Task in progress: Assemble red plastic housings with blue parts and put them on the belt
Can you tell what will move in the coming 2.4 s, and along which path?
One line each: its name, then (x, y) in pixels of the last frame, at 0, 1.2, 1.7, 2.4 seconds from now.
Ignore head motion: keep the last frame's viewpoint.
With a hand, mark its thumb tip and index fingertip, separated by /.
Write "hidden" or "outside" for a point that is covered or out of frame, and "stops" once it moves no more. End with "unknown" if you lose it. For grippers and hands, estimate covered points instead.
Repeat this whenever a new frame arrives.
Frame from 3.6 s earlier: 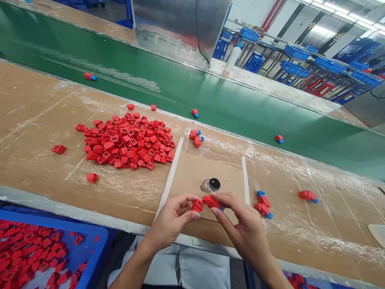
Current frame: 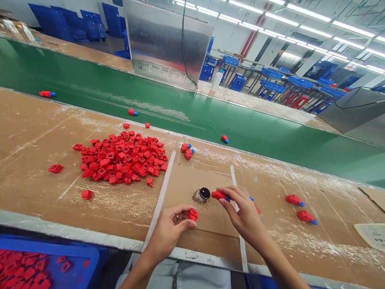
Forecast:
small red plastic housing: (193, 214) (196, 218) (195, 219) (194, 223)
red plastic body with blue tip: (220, 195) (220, 194) (214, 213) (210, 223)
left hand: (198, 221)/(198, 211) (199, 228)/(201, 217) (198, 227)/(202, 214) (198, 230)/(204, 224)
right hand: (221, 198)/(216, 191) (217, 198)/(212, 189) (211, 217)/(204, 205) (206, 225)/(198, 219)

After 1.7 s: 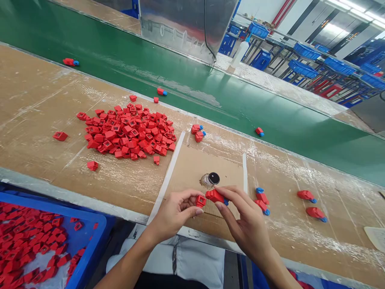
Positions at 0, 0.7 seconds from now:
red plastic body with blue tip: (217, 197) (208, 207)
left hand: (203, 209)/(208, 197) (203, 212)/(209, 207)
right hand: (219, 201)/(213, 189) (212, 209)/(204, 202)

